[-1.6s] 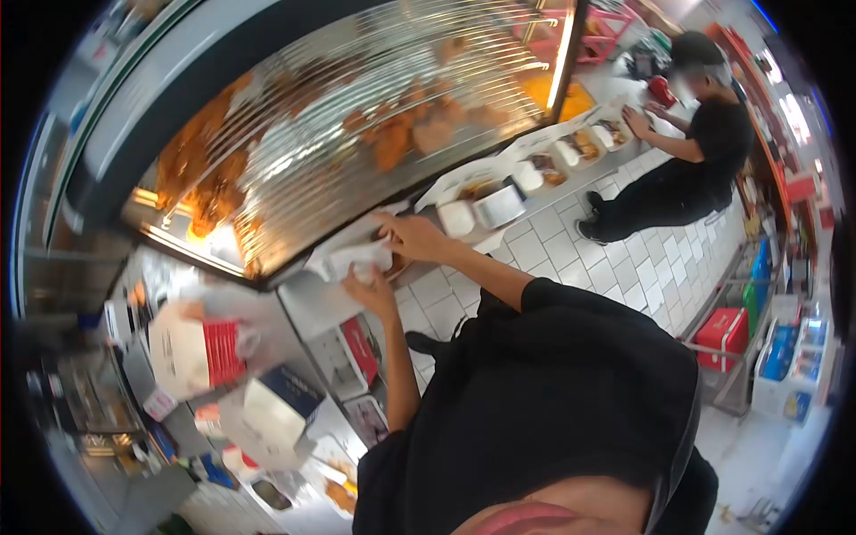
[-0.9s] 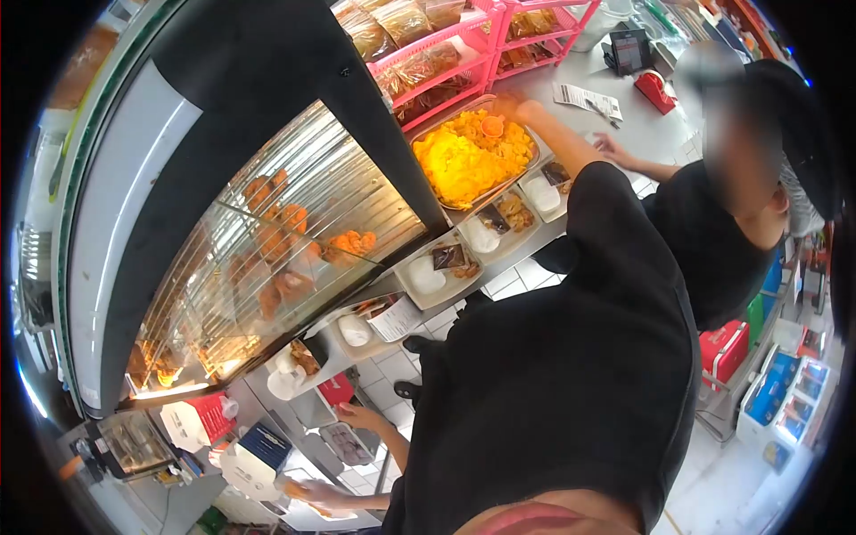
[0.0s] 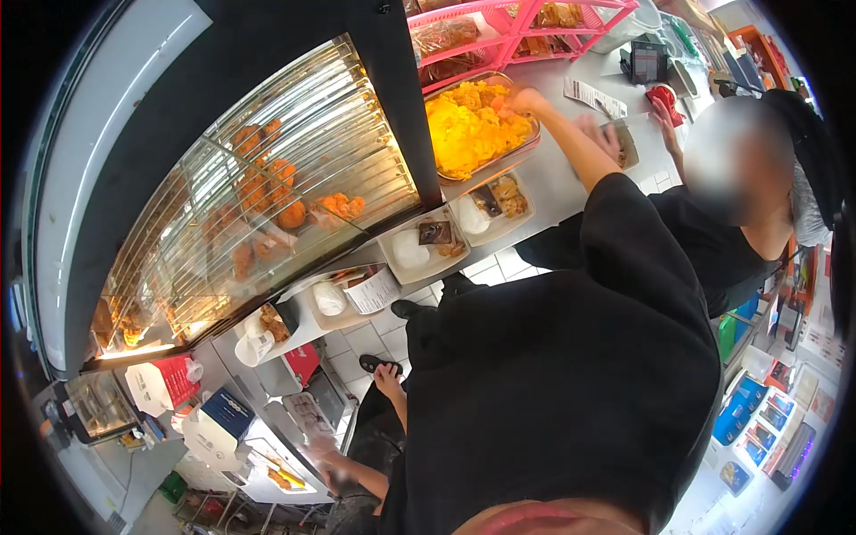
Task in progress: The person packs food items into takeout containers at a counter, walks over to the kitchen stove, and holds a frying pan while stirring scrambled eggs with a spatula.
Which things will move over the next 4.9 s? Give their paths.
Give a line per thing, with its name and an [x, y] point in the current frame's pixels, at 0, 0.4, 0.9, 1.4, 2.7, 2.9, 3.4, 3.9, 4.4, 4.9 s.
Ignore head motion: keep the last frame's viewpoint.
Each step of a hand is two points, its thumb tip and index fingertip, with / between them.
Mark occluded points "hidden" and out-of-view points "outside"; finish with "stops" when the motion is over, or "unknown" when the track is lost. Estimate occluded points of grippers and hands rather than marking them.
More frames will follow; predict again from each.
peach plastic serving spoon: [503, 104] [505, 89] [510, 112] [496, 105] [516, 103] [514, 106] [496, 108] [513, 96] [340, 322] [254, 320]
white paper receipt: [251, 349] [251, 349] [251, 349] [251, 349] [251, 349] [251, 349] [251, 349] [251, 349] [251, 349] [256, 385]
left hand: [333, 397]/[332, 384] [377, 369]/[377, 368] [386, 365]/[387, 363] [376, 364]/[377, 361] [381, 375]/[383, 373] [385, 376]/[383, 373] [379, 372]/[380, 369] [378, 375]/[378, 372] [268, 374]/[261, 378] [251, 401]/[252, 395]
right hand: [506, 108]/[503, 101] [518, 101]/[519, 95] [516, 107]/[519, 113] [497, 108]/[505, 111] [521, 104]/[523, 113] [517, 104]/[518, 106] [502, 116]/[504, 117] [530, 104]/[524, 105] [351, 331]/[355, 331] [263, 338]/[260, 335]

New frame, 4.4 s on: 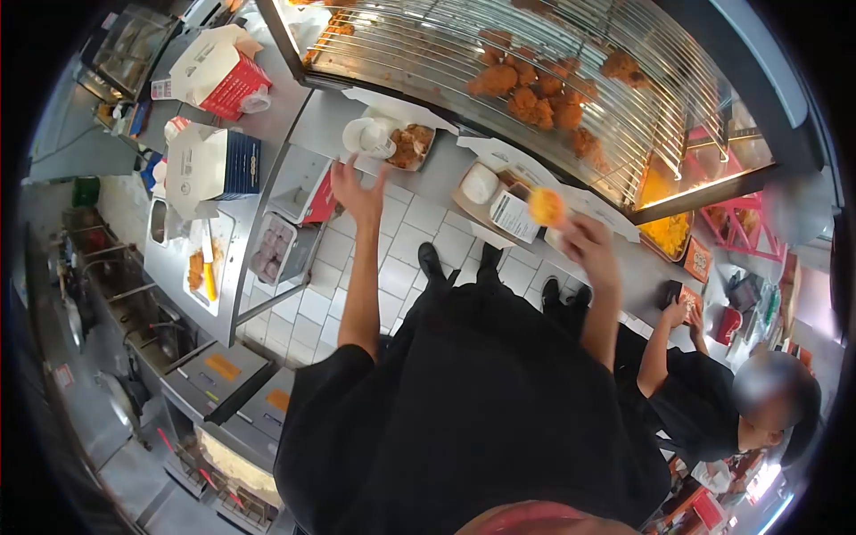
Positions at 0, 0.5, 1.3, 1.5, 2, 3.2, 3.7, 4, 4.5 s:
peach plastic serving spoon: [550, 210] [399, 125] [712, 263] [700, 239] [751, 220] hidden hidden hidden hidden
white paper receipt: [364, 136] [334, 166] [374, 133] [376, 131] [376, 131] [376, 131] hidden hidden hidden
left hand: [371, 170]/[358, 166] [321, 170]/[324, 168] [370, 135]/[344, 136] [371, 149]/[341, 145] [441, 266]/[429, 266] [230, 365]/[230, 362] [223, 368]/[227, 364] [215, 367]/[220, 363] [180, 323]/[184, 323]
right hand: [568, 225]/[560, 228] [399, 143]/[397, 138] [701, 264]/[695, 262] [696, 241]/[693, 246] [778, 251]/[776, 246] [255, 378]/[247, 370] [201, 348]/[195, 333] [183, 335]/[179, 321] [162, 293]/[160, 282]

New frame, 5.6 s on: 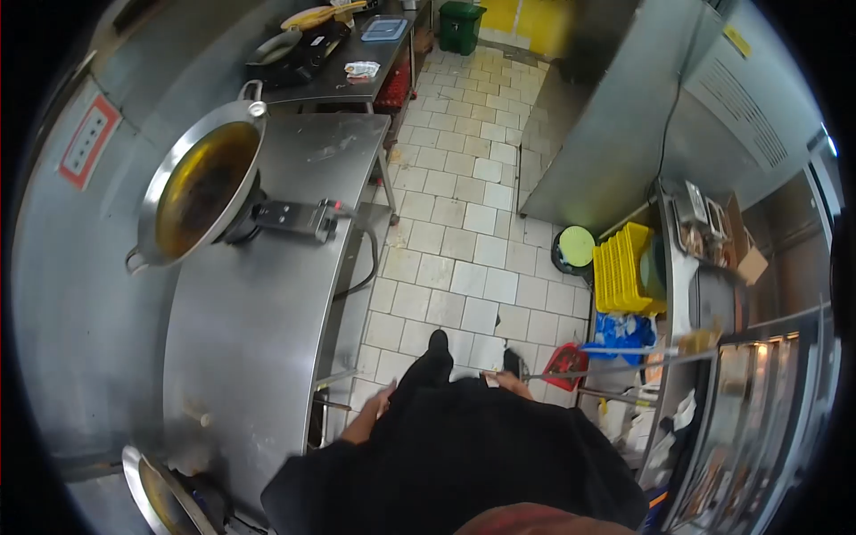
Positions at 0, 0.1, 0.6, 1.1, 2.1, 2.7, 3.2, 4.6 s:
orange spatula: [340, 9] [340, 9] [340, 9] [336, 6] [327, 14] [306, 14] [323, 9] [291, 24]
left hand: [397, 372]/[406, 386] [418, 317]/[423, 334] [454, 89]/[460, 97] [394, 21]/[396, 23] [349, 5]/[353, 6] stops
right hand: [490, 370]/[494, 372] [494, 346]/[498, 351] [493, 125]/[493, 132] [353, 0]/[354, 0] outside/[327, 0] outside/[311, 0] outside [298, 7]/[295, 10]

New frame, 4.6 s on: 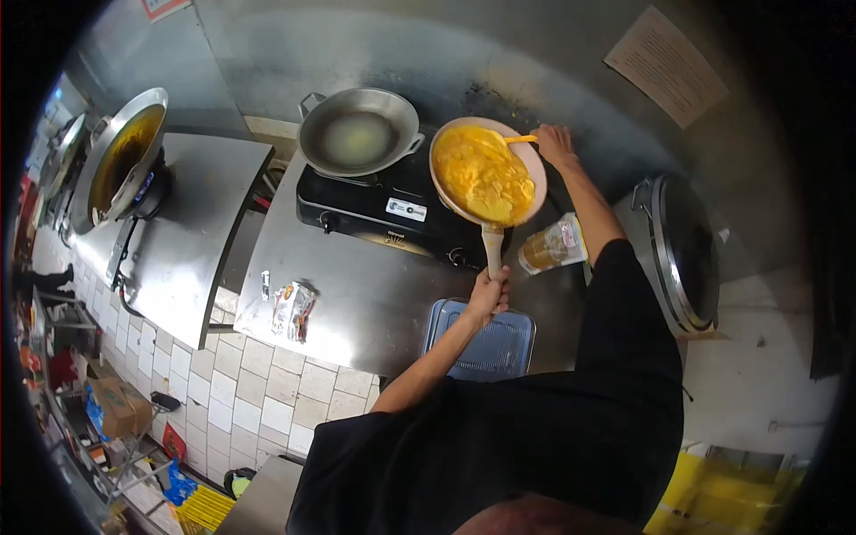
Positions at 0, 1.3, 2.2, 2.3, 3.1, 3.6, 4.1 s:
orange spatula: [512, 140] [521, 176] [470, 154] [481, 164] [519, 216] [500, 171] [522, 175]
right hand: [540, 139]/[534, 135] [549, 179]/[544, 176] [496, 129]/[479, 134] [507, 140]/[493, 144] [552, 211]/[544, 204] [532, 187]/[529, 178] [552, 183]/[546, 179]

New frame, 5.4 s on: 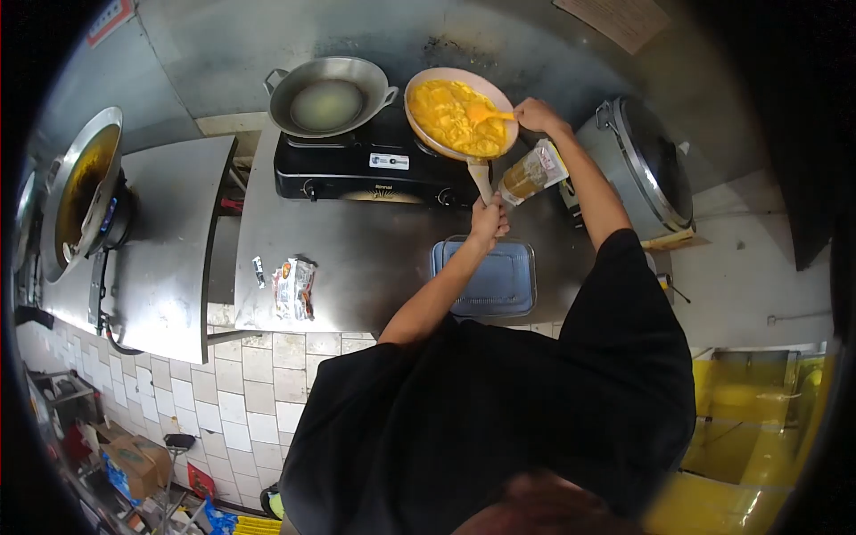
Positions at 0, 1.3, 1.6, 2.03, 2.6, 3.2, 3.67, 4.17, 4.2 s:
orange spatula: [492, 115] [517, 121] [481, 120] [497, 142] [492, 110] [452, 116] [447, 116] [452, 97] [455, 98]
right hand: [515, 118]/[515, 120] [533, 118]/[534, 116] [507, 123]/[507, 125] [514, 128]/[513, 124] [522, 107]/[518, 103] [476, 126]/[475, 126] [486, 116]/[483, 115] [466, 107]/[466, 106] [471, 109]/[471, 108]

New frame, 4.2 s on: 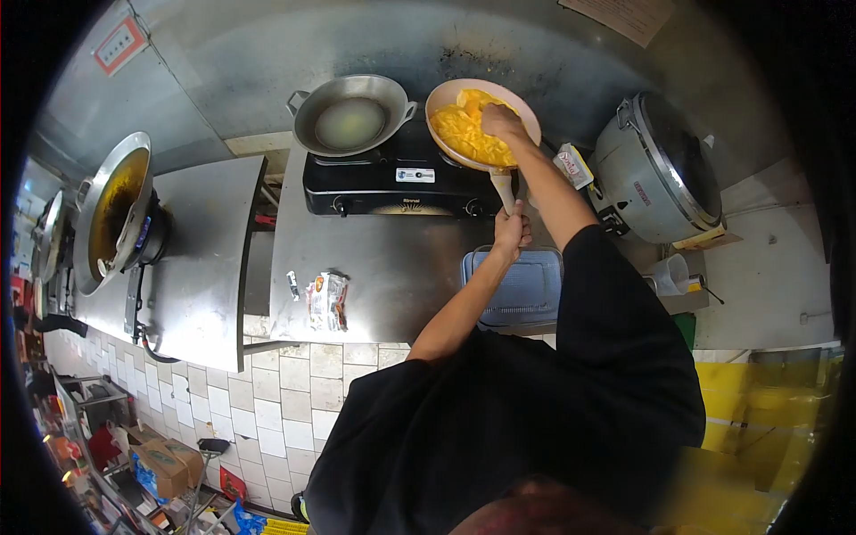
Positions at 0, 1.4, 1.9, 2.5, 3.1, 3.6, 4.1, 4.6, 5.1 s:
orange spatula: [473, 108] [519, 102] [535, 141] [509, 110] [525, 95] [486, 99] [502, 119] [520, 103] [502, 110]
right hand: [489, 118]/[490, 117] [545, 96]/[545, 93] [556, 118]/[556, 112] [537, 108]/[533, 104] [562, 93]/[551, 87] [516, 94]/[508, 91] [546, 103]/[529, 100] [546, 95]/[539, 91] [529, 104]/[519, 100]

